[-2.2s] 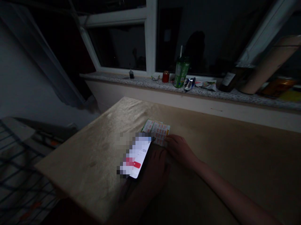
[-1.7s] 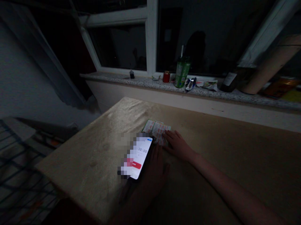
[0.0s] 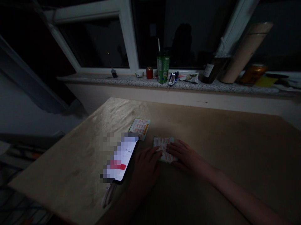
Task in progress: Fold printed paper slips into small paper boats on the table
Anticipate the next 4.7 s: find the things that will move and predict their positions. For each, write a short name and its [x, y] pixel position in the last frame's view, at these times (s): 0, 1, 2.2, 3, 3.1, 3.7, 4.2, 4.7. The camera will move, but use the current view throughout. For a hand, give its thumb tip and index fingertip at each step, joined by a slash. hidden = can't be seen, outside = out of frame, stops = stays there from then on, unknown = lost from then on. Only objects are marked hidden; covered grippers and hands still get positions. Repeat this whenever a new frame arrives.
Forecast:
printed paper slip with green border: [164, 150] [192, 165] [199, 159] [195, 158] stops
left hand: [154, 163]/[163, 152] [182, 182]/[192, 166] [202, 194]/[210, 175] [200, 196]/[205, 170] [200, 195]/[204, 169] [200, 196]/[203, 169] [204, 205]/[203, 168] [206, 211]/[201, 171]
right hand: [173, 163]/[165, 152] [207, 189]/[196, 167] [205, 161]/[203, 163] [201, 156]/[196, 150] [201, 157]/[196, 151] [199, 156]/[196, 152] [209, 191]/[201, 164] [210, 198]/[200, 168]

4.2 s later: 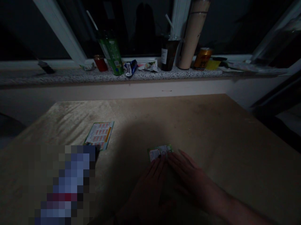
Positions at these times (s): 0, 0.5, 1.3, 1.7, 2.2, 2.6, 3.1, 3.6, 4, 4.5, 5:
printed paper slip with green border: [160, 154] [162, 155] [162, 155] [161, 156] [165, 160] [162, 165] [163, 164] [162, 161] [160, 157] [161, 155] [161, 154]
left hand: [173, 200]/[170, 163] [175, 205]/[168, 167] [181, 213]/[168, 167] [175, 208]/[168, 167] [168, 199]/[167, 168] [159, 187]/[160, 164] [160, 181]/[162, 165] [156, 171]/[161, 161] [155, 181]/[159, 166] [157, 187]/[161, 161] [161, 185]/[163, 161]
right hand: [177, 183]/[166, 160] [178, 190]/[166, 164] [181, 190]/[168, 167] [182, 185]/[172, 164] [183, 192]/[171, 174] [177, 186]/[166, 172] [176, 184]/[165, 163] [172, 174]/[164, 166] [168, 160]/[165, 163] [166, 151]/[165, 149] [165, 150]/[165, 150]

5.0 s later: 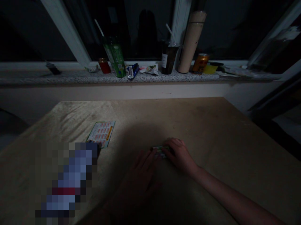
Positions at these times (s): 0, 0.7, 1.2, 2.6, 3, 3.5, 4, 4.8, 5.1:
left hand: [159, 181]/[162, 158] [165, 185]/[162, 157] [165, 184]/[162, 156] [167, 183]/[161, 157] [162, 185]/[155, 159] [159, 182]/[158, 160] [158, 182]/[157, 161] stops
right hand: [163, 149]/[163, 148] [162, 148]/[163, 147] [162, 148]/[163, 147] [165, 182]/[161, 159] [166, 181]/[161, 159] [162, 182]/[158, 161] [163, 177]/[159, 159] [170, 170]/[163, 161] [170, 170]/[163, 162]

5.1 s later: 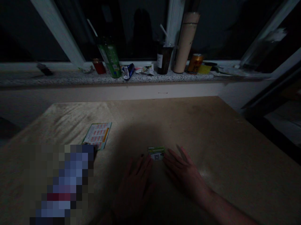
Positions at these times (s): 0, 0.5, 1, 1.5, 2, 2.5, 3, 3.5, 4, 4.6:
printed paper slip with green border: [156, 154] [158, 154] [157, 154] [157, 154] [154, 157] [153, 157] [154, 159] [158, 159] [161, 157] [160, 156]
left hand: [154, 182]/[154, 161] [155, 173]/[155, 153] [161, 178]/[159, 153] [159, 175]/[158, 153] [152, 165]/[152, 150] [147, 163]/[150, 153] [151, 167]/[155, 155] [155, 174]/[158, 154] [158, 187]/[160, 160] [157, 187]/[164, 161]
right hand: [167, 170]/[160, 162] [169, 171]/[161, 161] [165, 176]/[157, 159] [164, 174]/[155, 160] [163, 159]/[156, 148] [161, 163]/[154, 149] [164, 159]/[156, 156] [171, 169]/[165, 164] [173, 158]/[164, 155] [172, 165]/[164, 155]

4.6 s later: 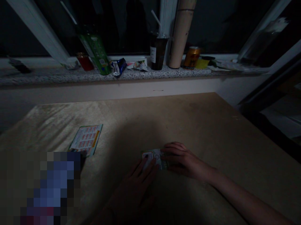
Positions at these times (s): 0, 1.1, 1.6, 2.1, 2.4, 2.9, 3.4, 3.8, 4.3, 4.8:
left hand: [153, 195]/[160, 166] [158, 202]/[158, 166] [158, 201]/[158, 165] [158, 201]/[158, 166] [158, 200]/[158, 165] [158, 198]/[159, 166] [159, 199]/[158, 165] [163, 204]/[159, 165] [162, 205]/[159, 166] [160, 203]/[158, 165]
right hand: [169, 170]/[160, 159] [154, 156]/[158, 152] [156, 152]/[158, 152] [157, 153]/[158, 153] [157, 152]/[158, 152] [158, 153]/[158, 152] [157, 154]/[156, 151] [167, 179]/[160, 159] [169, 173]/[163, 155] [166, 184]/[159, 161]

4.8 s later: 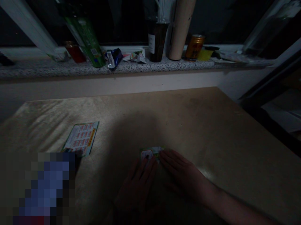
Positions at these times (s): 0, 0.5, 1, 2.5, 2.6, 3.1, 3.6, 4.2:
left hand: [160, 202]/[157, 164] [161, 201]/[159, 167] [164, 206]/[160, 168] [164, 202]/[159, 168] [165, 205]/[159, 169] [162, 203]/[158, 169] [159, 166]/[157, 159] [151, 172]/[164, 166]
right hand: [166, 184]/[159, 160] [165, 184]/[157, 163] [166, 177]/[157, 166] [168, 170]/[160, 158] [168, 169]/[161, 156] [168, 166]/[164, 153] [171, 164]/[164, 157] [169, 169]/[160, 164]

